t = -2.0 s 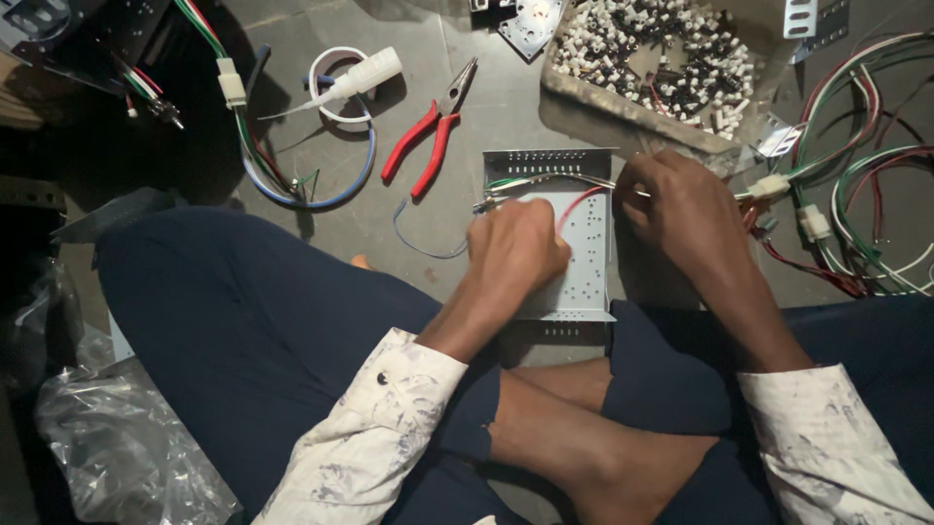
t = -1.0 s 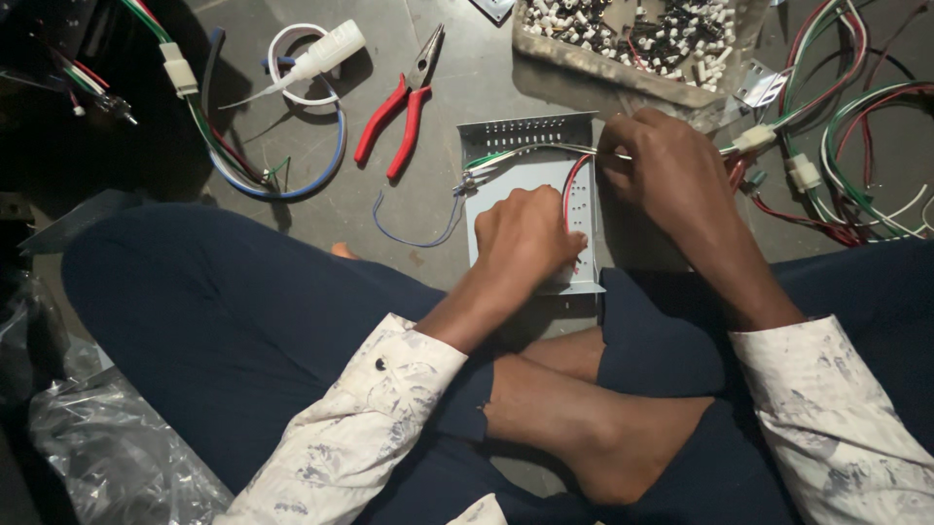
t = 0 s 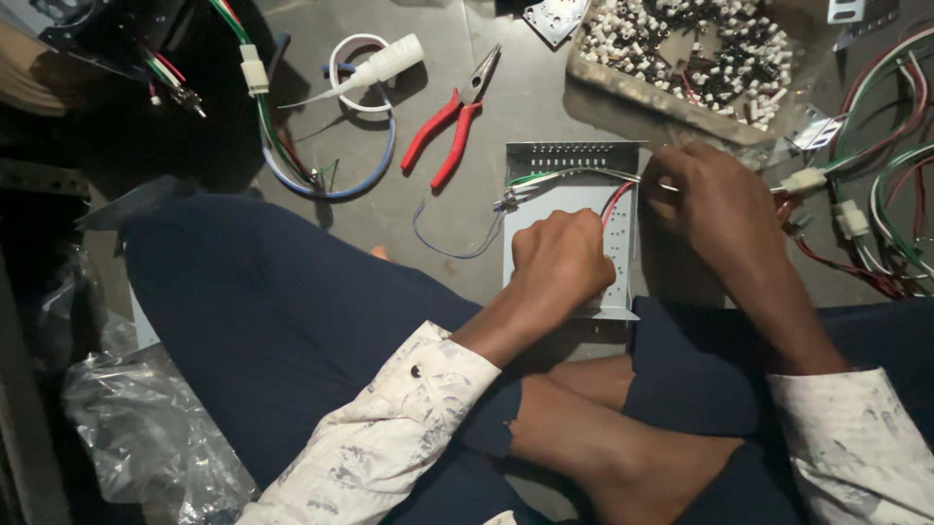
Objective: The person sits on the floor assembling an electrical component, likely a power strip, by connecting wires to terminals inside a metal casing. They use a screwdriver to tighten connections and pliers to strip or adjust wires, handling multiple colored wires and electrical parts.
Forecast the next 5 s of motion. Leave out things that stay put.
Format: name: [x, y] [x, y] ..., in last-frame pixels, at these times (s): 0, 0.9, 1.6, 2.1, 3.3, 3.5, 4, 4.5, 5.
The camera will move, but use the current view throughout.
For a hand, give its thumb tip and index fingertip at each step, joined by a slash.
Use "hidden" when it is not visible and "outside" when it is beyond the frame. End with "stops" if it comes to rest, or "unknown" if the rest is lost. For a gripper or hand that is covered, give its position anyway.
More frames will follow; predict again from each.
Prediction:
red, green and white wire harness: [803, 181] [792, 183] [751, 181] [761, 181] [765, 177] [766, 177] [772, 176] stops
black electrical tape roll: hidden outside outside hidden [623, 205] [623, 204] [633, 161] [651, 169] [644, 214]
left hand: [591, 258]/[585, 245] [611, 204]/[634, 173] [572, 193]/[597, 175] [603, 176]/[604, 164] [599, 172]/[601, 173] [610, 167]/[597, 180] [640, 183]/[619, 184] [634, 214]/[623, 205] [620, 187]/[611, 178]
right hand: [653, 201]/[658, 153] [650, 197]/[660, 175] [839, 122]/[873, 104] outside [620, 231]/[625, 215] [620, 230]/[626, 215] [643, 207]/[670, 193] [665, 189]/[646, 191] [674, 218]/[634, 228]

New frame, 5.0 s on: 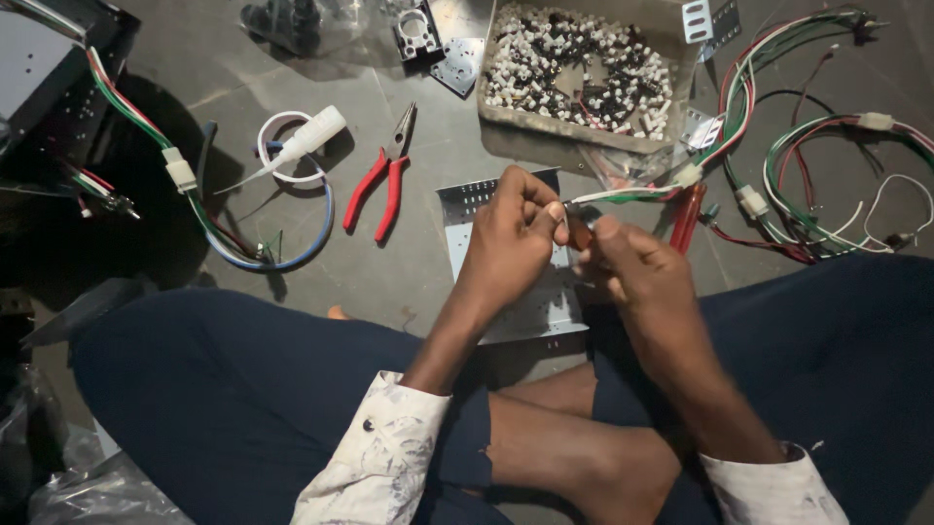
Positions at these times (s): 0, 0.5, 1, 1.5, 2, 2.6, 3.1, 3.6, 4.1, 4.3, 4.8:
red, green and white wire harness: [687, 175] [693, 184] [693, 179] [689, 178] [694, 188] [698, 175] [684, 190] [700, 194] [700, 191] [699, 193] [682, 184]
black electrical tape roll: [579, 230] [566, 194] [605, 205] [583, 233] [591, 210] [586, 227] hidden hidden hidden hidden [821, 167]
left hand: [555, 208]/[546, 201] [577, 220]/[561, 207] [566, 218]/[560, 211] [558, 220]/[553, 230] [572, 235]/[561, 234] [566, 211]/[563, 225] [574, 225]/[576, 215] [591, 226]/[583, 221] [591, 220]/[580, 223] [590, 209]/[579, 206] [565, 202]/[562, 195]
right hand: [607, 228]/[576, 244] [594, 229]/[628, 209] [649, 194]/[617, 199] [599, 251]/[602, 233] [623, 203]/[594, 201] [599, 243]/[584, 234] [582, 252]/[578, 244] [603, 244]/[602, 228] [595, 245]/[599, 229] [588, 264]/[597, 247] [792, 158]/[816, 118]

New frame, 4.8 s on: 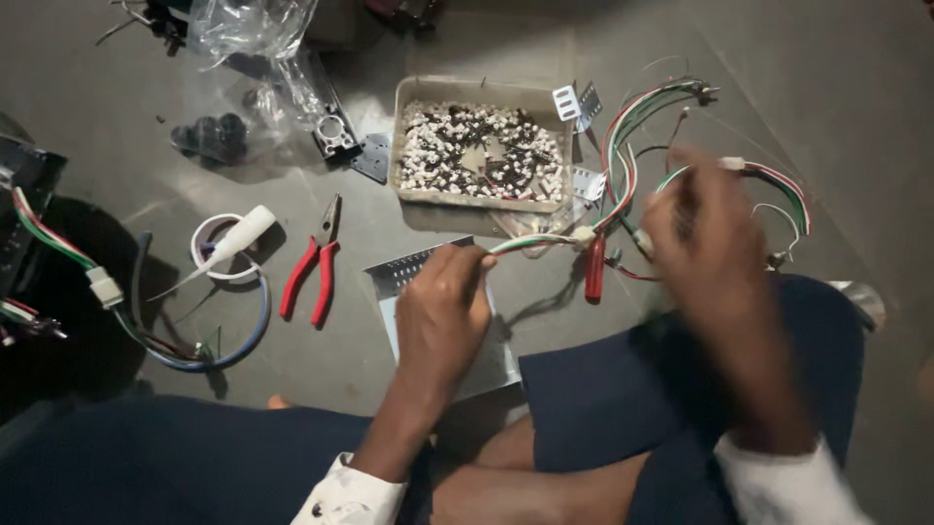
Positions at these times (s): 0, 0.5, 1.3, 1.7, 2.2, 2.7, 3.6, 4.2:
red, green and white wire harness: [582, 235] [577, 239] [563, 270] [563, 275] [568, 268] [578, 253] [565, 277] [565, 275]
black electrical tape roll: [686, 207] [713, 174] [753, 125] stops
small clear zip bag of parts: [534, 226] [534, 226] [526, 232] [526, 210] [520, 196] [527, 248] [527, 226] [526, 208]
plastic tub of small white connectors: [482, 146] [482, 146] [482, 146] [483, 130] [489, 114] [495, 122] stops
left hand: [486, 264]/[482, 258] [485, 277]/[470, 273] [480, 303]/[482, 296] [483, 306]/[486, 300] [487, 312]/[486, 304] [486, 312]/[487, 309] [488, 309]/[489, 308] [496, 299]/[486, 301]
right hand: [663, 202]/[674, 167] [742, 82]/[779, 44] [569, 236]/[550, 209] [546, 227]/[554, 200] [548, 207]/[543, 186] [546, 206]/[573, 239] [558, 220]/[551, 203] [553, 214]/[560, 186]

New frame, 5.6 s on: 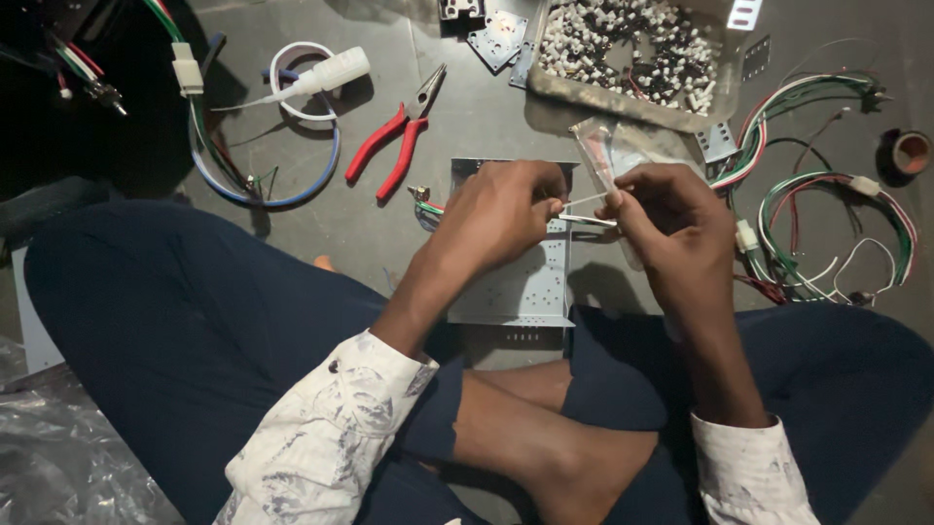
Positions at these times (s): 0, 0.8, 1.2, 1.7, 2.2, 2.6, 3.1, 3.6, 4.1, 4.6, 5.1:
grey perforated metal casing: [511, 248] [514, 246] [513, 245] [513, 248] [518, 256] [519, 273] [529, 281] stops
red, green and white wire harness: [613, 223] [711, 191] stops
thin white cable tie: [587, 200] [583, 196] [582, 199] [577, 208] [586, 226] [587, 232] [594, 247] [596, 238] [590, 237] stops
left hand: [560, 205]/[559, 194] [525, 163]/[530, 164] [524, 172]/[531, 164] [563, 153]/[539, 149] [551, 171]/[570, 180] [569, 196]/[580, 196] [581, 202]/[590, 191] [590, 211]/[585, 206] [573, 216]/[574, 214] [571, 213]/[566, 211] [568, 216]/[565, 213]
right hand: [617, 197]/[620, 184] [610, 199]/[617, 189] [606, 201]/[612, 191] [588, 217]/[599, 206] [588, 239]/[600, 229] [590, 242]/[604, 235] [598, 258]/[607, 245] [597, 260]/[613, 254] [590, 258]/[608, 250] stops

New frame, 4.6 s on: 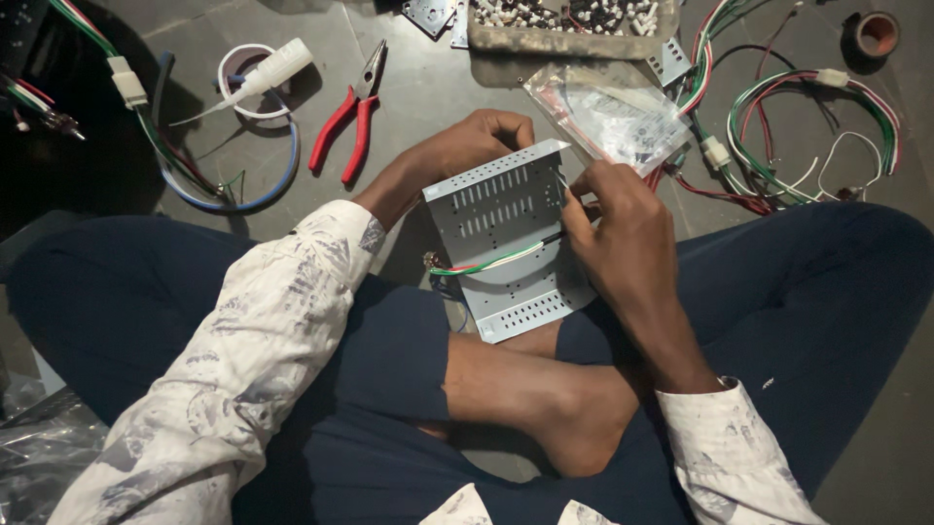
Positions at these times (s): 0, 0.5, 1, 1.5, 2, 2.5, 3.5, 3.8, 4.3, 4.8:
left hand: [543, 165]/[537, 164] [541, 169]/[538, 166] [536, 153]/[553, 143] [527, 140]/[546, 147] [537, 144]/[552, 146] [537, 156]/[550, 148] [526, 168]/[537, 161] [533, 164]/[542, 159] [536, 157]/[546, 158] [532, 155]/[544, 156]

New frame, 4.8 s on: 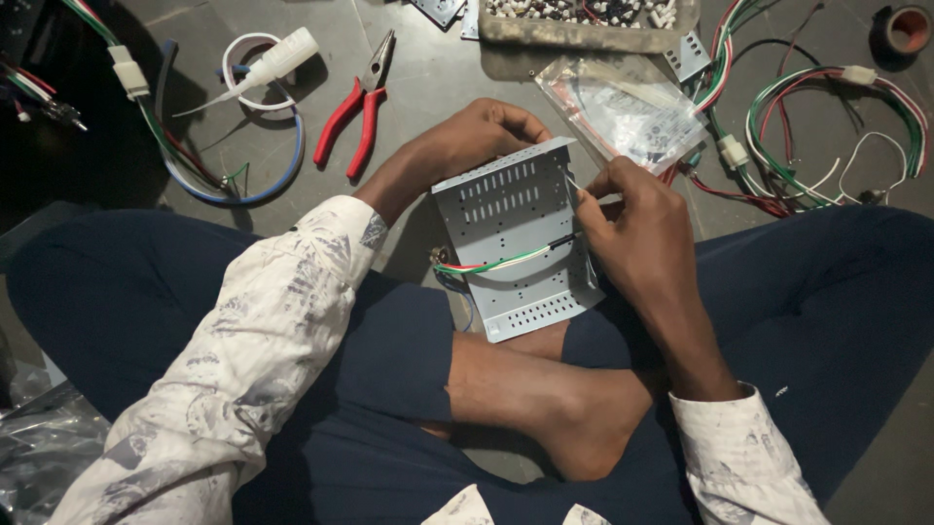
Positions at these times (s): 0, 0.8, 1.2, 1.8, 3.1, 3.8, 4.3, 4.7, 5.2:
grey perforated metal casing: [517, 238] [519, 237] [520, 237] [520, 235] [522, 237] [522, 236] [525, 233] [525, 232] [522, 217]
left hand: [541, 152]/[553, 152] [544, 153]/[558, 146] [547, 155]/[559, 148] [545, 112]/[555, 140] [531, 164]/[547, 157] [536, 167]/[547, 155] [546, 168]/[550, 151] [551, 162]/[559, 143] [569, 142]/[579, 122]
right hand: [577, 196]/[597, 192] [582, 196]/[601, 192] [570, 187]/[583, 154] [576, 193]/[590, 182] [567, 215]/[590, 202] [572, 209]/[588, 198] [578, 192]/[592, 178] [575, 188]/[586, 174] [596, 199]/[596, 176]

